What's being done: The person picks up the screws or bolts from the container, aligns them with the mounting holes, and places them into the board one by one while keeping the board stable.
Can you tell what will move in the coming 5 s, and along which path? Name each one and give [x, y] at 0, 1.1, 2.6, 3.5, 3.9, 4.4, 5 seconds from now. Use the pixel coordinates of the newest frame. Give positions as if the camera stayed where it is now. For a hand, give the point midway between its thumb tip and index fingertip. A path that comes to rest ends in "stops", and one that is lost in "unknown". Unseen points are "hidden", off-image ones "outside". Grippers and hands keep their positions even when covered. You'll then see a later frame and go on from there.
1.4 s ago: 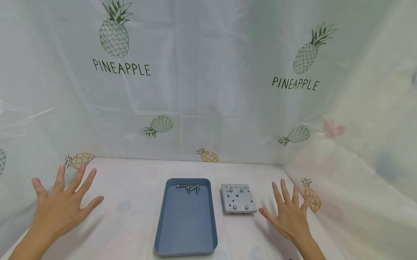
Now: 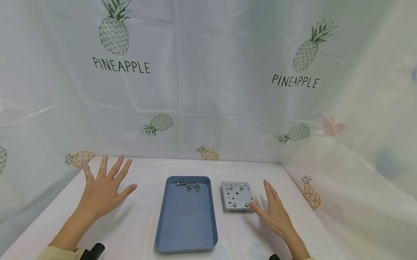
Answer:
left hand: [131, 175] [178, 168] [197, 186] [199, 191] [199, 193] [200, 189] [201, 188]
right hand: [261, 193] [252, 198] [250, 202] stops

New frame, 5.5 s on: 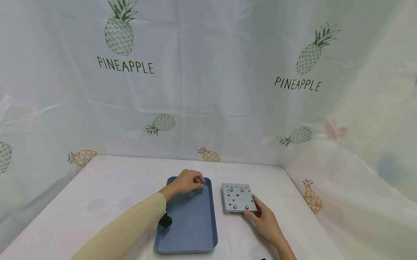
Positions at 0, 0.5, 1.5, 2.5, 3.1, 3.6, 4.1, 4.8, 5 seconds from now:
short silver screw: [203, 188] [205, 186] [226, 182] [239, 185] [244, 185] stops
left hand: [203, 187] [207, 185] [228, 181] [243, 185] [247, 185] stops

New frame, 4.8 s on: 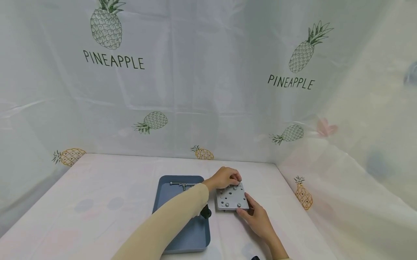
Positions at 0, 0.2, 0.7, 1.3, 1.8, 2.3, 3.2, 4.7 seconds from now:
longer silver screw: [190, 186] [190, 186] [190, 186] [190, 186] [190, 186] [191, 186] [190, 186] [210, 181]
left hand: [242, 185] [240, 184] [224, 178] [191, 183] [188, 187] [187, 190] [191, 184] [212, 179]

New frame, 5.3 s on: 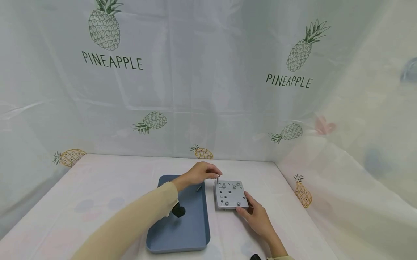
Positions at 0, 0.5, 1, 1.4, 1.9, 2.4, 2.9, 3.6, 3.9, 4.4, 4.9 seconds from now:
longer silver screw: [217, 180] [224, 179] [228, 180] [230, 181] [230, 181] stops
left hand: [221, 178] [227, 177] [232, 177] [234, 178] [234, 179] [233, 180] [233, 183] [217, 176] [204, 179] [199, 188] [200, 190]

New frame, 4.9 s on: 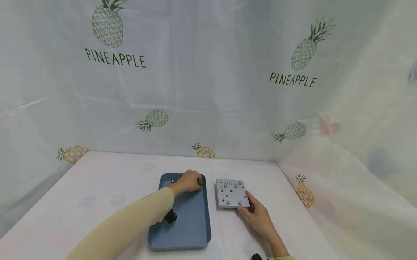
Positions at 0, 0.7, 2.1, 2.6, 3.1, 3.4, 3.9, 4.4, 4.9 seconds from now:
short silver screw: [200, 186] hidden [211, 181] [216, 179] [221, 178] stops
left hand: [201, 189] [199, 192] [213, 181] [218, 179] [223, 179] [224, 180] stops

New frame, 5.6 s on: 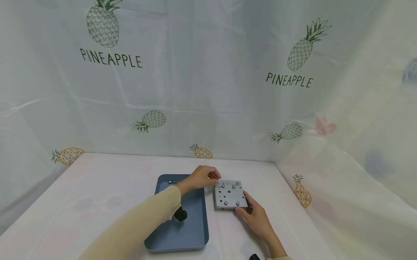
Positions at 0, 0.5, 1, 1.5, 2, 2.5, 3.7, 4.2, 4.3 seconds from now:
short silver screw: hidden [178, 188] [178, 188] [176, 188] [177, 188] [177, 187] [188, 174] [198, 172] [201, 173]
left hand: [219, 182] [200, 178] [182, 186] [177, 191] [175, 191] [176, 187] [188, 173] [200, 172] [202, 172]

